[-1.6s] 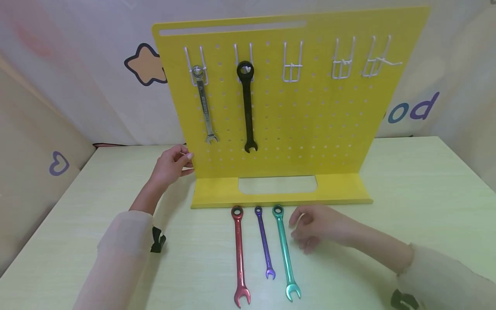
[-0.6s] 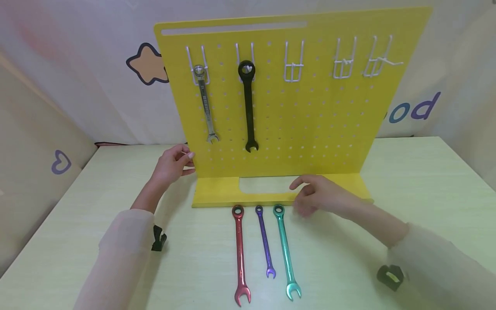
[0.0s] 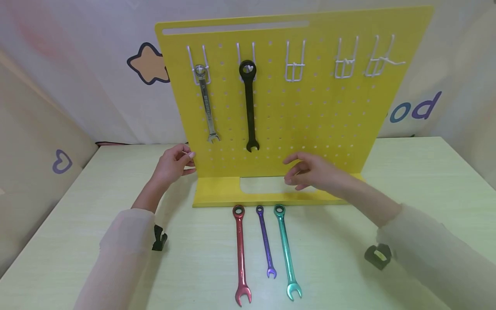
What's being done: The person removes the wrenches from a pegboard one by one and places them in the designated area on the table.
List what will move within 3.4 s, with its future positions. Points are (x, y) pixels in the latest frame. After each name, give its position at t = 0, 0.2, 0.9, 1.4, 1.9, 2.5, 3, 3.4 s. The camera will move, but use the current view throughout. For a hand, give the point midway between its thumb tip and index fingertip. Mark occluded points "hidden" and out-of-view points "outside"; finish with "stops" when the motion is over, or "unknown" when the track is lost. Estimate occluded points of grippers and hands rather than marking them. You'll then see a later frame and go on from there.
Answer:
right hand: (286, 172) (283, 169) (275, 155) (267, 145) (263, 132) (258, 126) (255, 125) (254, 126)

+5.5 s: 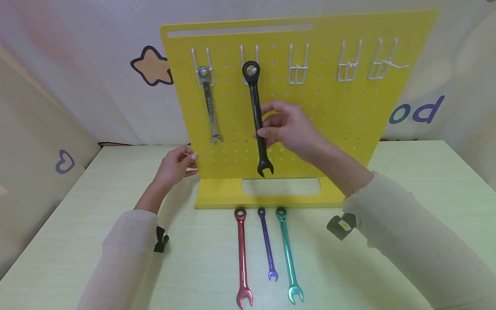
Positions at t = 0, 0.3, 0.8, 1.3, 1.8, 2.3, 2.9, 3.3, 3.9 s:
black wrench: (258, 119) (259, 120) (264, 125) (273, 127) (287, 150) (300, 180) (313, 220) (318, 247) (320, 261)
right hand: (259, 127) (261, 129) (266, 134) (275, 138) (288, 157) (299, 180) (310, 213) (315, 235) (314, 248)

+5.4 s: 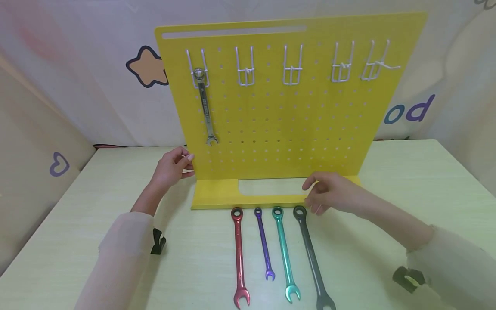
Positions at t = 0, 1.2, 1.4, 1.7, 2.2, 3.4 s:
right hand: (304, 193) (252, 154) (241, 148) (230, 143) (221, 134) unknown

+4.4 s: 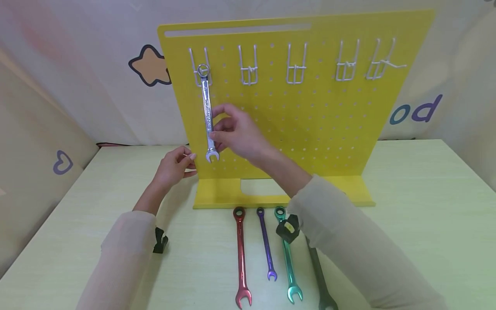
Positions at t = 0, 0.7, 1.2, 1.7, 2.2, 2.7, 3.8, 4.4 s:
silver wrench: (208, 113) (213, 118) (242, 130) (278, 160) (303, 186) (322, 213) (339, 248) (338, 248)
right hand: (214, 130) (221, 135) (247, 146) (279, 170) (303, 192) (321, 214) (337, 246) unknown

